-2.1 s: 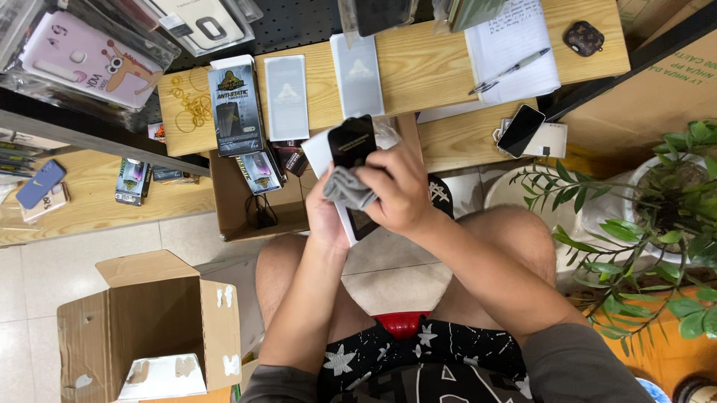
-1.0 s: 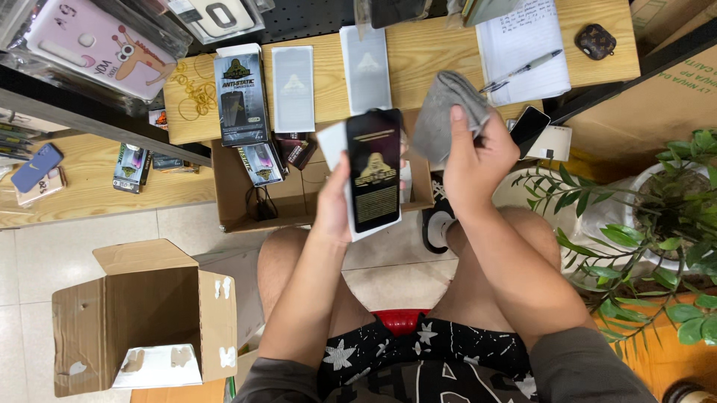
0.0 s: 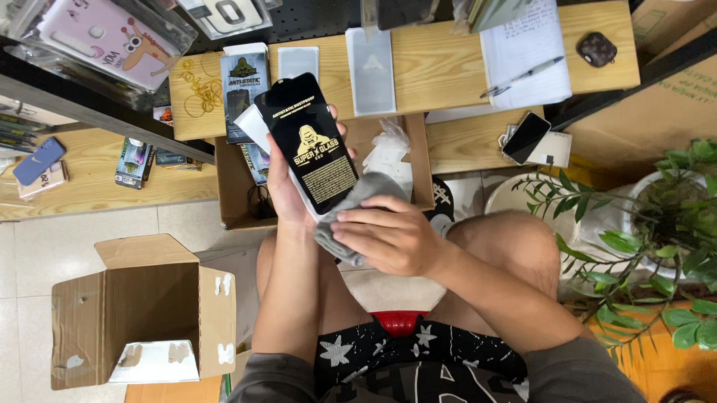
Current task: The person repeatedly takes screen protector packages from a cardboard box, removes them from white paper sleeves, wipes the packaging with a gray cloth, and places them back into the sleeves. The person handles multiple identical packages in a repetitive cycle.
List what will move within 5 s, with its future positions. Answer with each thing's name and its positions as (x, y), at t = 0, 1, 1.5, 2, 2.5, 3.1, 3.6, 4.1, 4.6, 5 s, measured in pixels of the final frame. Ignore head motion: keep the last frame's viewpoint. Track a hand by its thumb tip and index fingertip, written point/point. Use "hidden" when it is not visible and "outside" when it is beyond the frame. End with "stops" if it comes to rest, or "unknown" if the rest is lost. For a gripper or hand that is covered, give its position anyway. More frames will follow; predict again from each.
gray cloth: (356, 215) (441, 94) (440, 81) (449, 75) stops
black screen protector with gold print: (308, 143) (349, 169) (361, 161) (366, 154) (383, 174) (425, 176) (458, 155) (458, 135) (477, 130) (491, 129)
white paper sleeve: (280, 154) (329, 183) (337, 174) (343, 168) (357, 180) (388, 190) (369, 177) (374, 178) (384, 182) (392, 213)
left hand: (271, 135)/(309, 107) (312, 154)/(368, 132) (325, 143)/(384, 124) (331, 127)/(391, 125) (350, 143)/(403, 152) (377, 161)/(406, 169) (361, 146)/(367, 156) (363, 154)/(365, 156) (382, 161)/(381, 167) (410, 192)/(400, 197)
right hand: (342, 248)/(334, 238) (442, 92)/(476, 62) (437, 88)/(445, 64) (414, 115)/(413, 128) (444, 117)/(405, 86) (483, 145)/(390, 121) (511, 106)/(425, 104) (516, 99)/(444, 71) (549, 81)/(469, 61) (566, 72)/(486, 57)

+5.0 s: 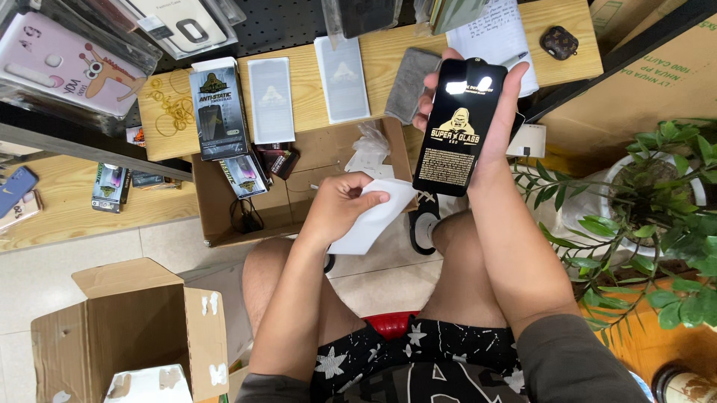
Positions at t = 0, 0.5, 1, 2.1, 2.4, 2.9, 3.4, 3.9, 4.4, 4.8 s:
black screen protector with gold print: (458, 128) (453, 135) (440, 133) (414, 136) (397, 154) (382, 182) hidden hidden hidden hidden
white paper sleeve: (371, 217) (375, 227) (395, 234) (395, 216) (389, 207) (380, 200) (380, 198) (338, 162) (357, 139) (357, 143)
left hand: (387, 195)/(378, 201) (401, 212)/(382, 210) (405, 209)/(407, 203) (368, 177)/(425, 174) (360, 159)/(414, 166) (353, 162)/(403, 165) (352, 157)/(401, 158) (325, 153)/(318, 137) (352, 148)/(314, 135) (351, 149)/(313, 147)
right hand: (524, 68)/(447, 58) (514, 74)/(433, 69) (496, 71)/(423, 65) (463, 81)/(412, 71) (432, 105)/(386, 100) (410, 130)/(382, 129) (405, 139)/(381, 139) (356, 190)/(351, 183) (366, 146)/(399, 128) (360, 144)/(402, 131)

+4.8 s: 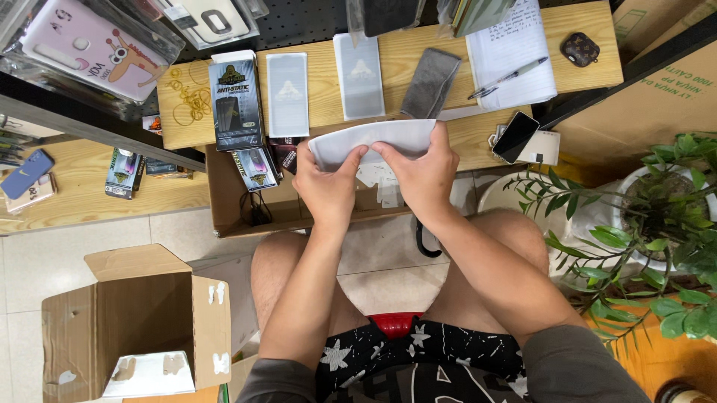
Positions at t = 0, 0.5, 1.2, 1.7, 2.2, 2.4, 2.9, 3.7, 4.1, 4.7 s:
white paper sleeve: (372, 142) (366, 134) (372, 138) (377, 140) (369, 132) (364, 131) (382, 97) (341, 74) (359, 65) (359, 65)
left hand: (365, 147)/(328, 144) (333, 144)/(327, 134) (306, 135)/(331, 127) (375, 148)/(342, 146) (341, 139)/(334, 133) (325, 137)/(321, 131) (323, 137)/(309, 120) (331, 150)/(330, 136) (284, 125)/(286, 142) (288, 136)/(286, 142)
right hand: (374, 143)/(418, 132) (398, 135)/(407, 126) (393, 137)/(400, 127) (380, 145)/(422, 127) (400, 133)/(410, 123) (404, 129)/(407, 123) (409, 117)/(413, 105) (365, 120)/(361, 102) (371, 117)/(372, 109) (381, 133)/(377, 128)

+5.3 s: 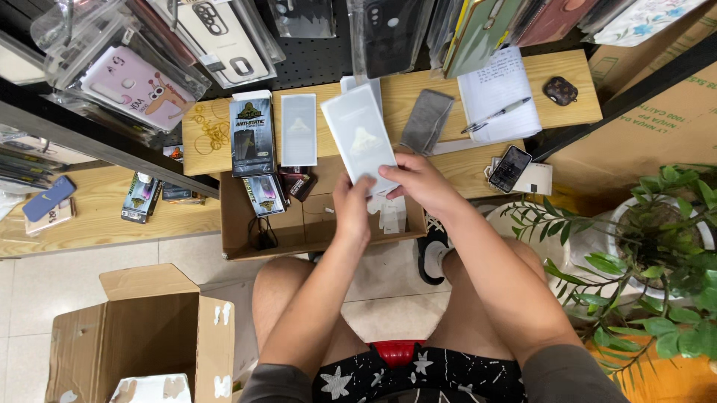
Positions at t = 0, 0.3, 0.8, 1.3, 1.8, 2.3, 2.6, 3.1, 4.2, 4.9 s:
white paper sleeve: (361, 139) (347, 166) (346, 166) (350, 166) (380, 196) (410, 225) (413, 224) (397, 215) (378, 191) (358, 182)
black screen protector with gold print: hidden hidden hidden (345, 143) (385, 174) (437, 165) (466, 136) (395, 196) (380, 185) (365, 177)
left hand: (376, 178)/(367, 169) (310, 138)/(364, 125) (308, 137)/(362, 128) (317, 135)/(372, 137) (368, 152)/(412, 171) (401, 185)/(450, 208) (398, 183)/(454, 205) (365, 160)/(422, 171) (347, 150)/(401, 156) (337, 139)/(379, 140)
right hand: (377, 168)/(372, 161) (368, 195)/(359, 195) (361, 197)/(362, 211) (360, 199)/(359, 201) (422, 161)/(404, 132) (490, 128)/(450, 95) (520, 89)/(485, 75) (426, 143)/(395, 135) (426, 146)/(415, 103) (373, 200)/(353, 161)

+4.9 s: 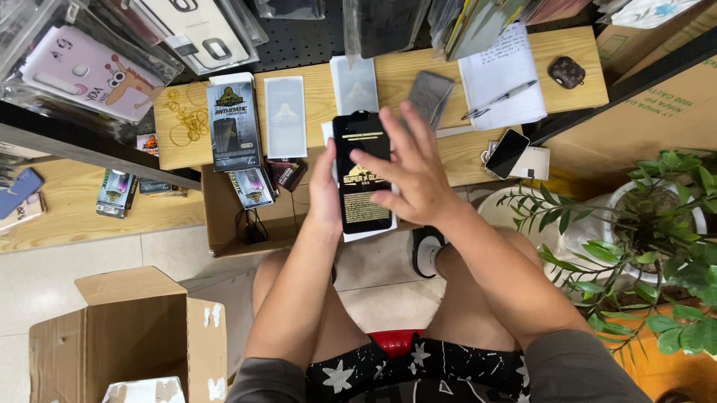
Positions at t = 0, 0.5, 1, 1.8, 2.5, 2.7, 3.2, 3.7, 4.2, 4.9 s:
white paper sleeve: (358, 185) (323, 166) (370, 194) (327, 173) (371, 197) (373, 198) (372, 196) (366, 192) (356, 187) (318, 170)
black screen protector with gold print: (363, 172) (324, 154) (378, 182) (331, 156) (376, 184) (384, 189) (379, 185) (369, 180) (357, 173) (299, 147)
left hand: (331, 131)/(377, 131) (286, 125)/(340, 116) (352, 154)/(386, 154) (291, 128)/(346, 115) (350, 143)/(397, 149) (359, 153)/(402, 162) (355, 149)/(394, 151) (332, 139)/(390, 144) (316, 139)/(370, 132) (251, 124)/(294, 96)
right hand: (374, 201)/(350, 157) (342, 264)/(315, 228) (390, 191)/(364, 148) (347, 262)/(319, 226) (378, 208)/(352, 165) (394, 190)/(372, 139) (386, 183)/(371, 128) (402, 172)/(393, 115) (401, 185)/(380, 138) (378, 224)/(350, 190)

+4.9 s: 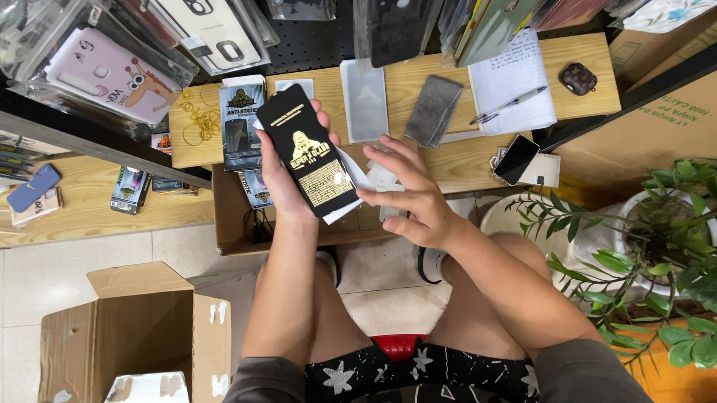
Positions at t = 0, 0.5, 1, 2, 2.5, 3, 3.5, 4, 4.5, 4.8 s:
white paper sleeve: (325, 174) (321, 174) (345, 178) (328, 177) (340, 179) (352, 188) (385, 201) (377, 182) (373, 176) (376, 175)
black screen protector with gold print: (307, 151) (316, 154) (339, 160) (323, 158) (335, 160) (364, 170) (402, 199) (391, 185) (392, 179) (396, 178)
left hand: (261, 128)/(304, 101) (268, 128)/(289, 100) (294, 131)/(315, 107) (275, 129)/(302, 101) (285, 129)/(301, 102) (348, 141)/(344, 110) (414, 182)/(397, 130) (412, 192)/(380, 121) (413, 192)/(370, 121) (421, 199)/(377, 124)
right hand: (382, 228)/(355, 194) (386, 231)/(361, 191) (362, 254)/(342, 218) (389, 240)/(369, 202) (375, 263)/(353, 225) (390, 232)/(361, 198) (425, 183)/(394, 142) (429, 177)/(393, 139) (415, 190)/(392, 135) (405, 189)/(395, 131)

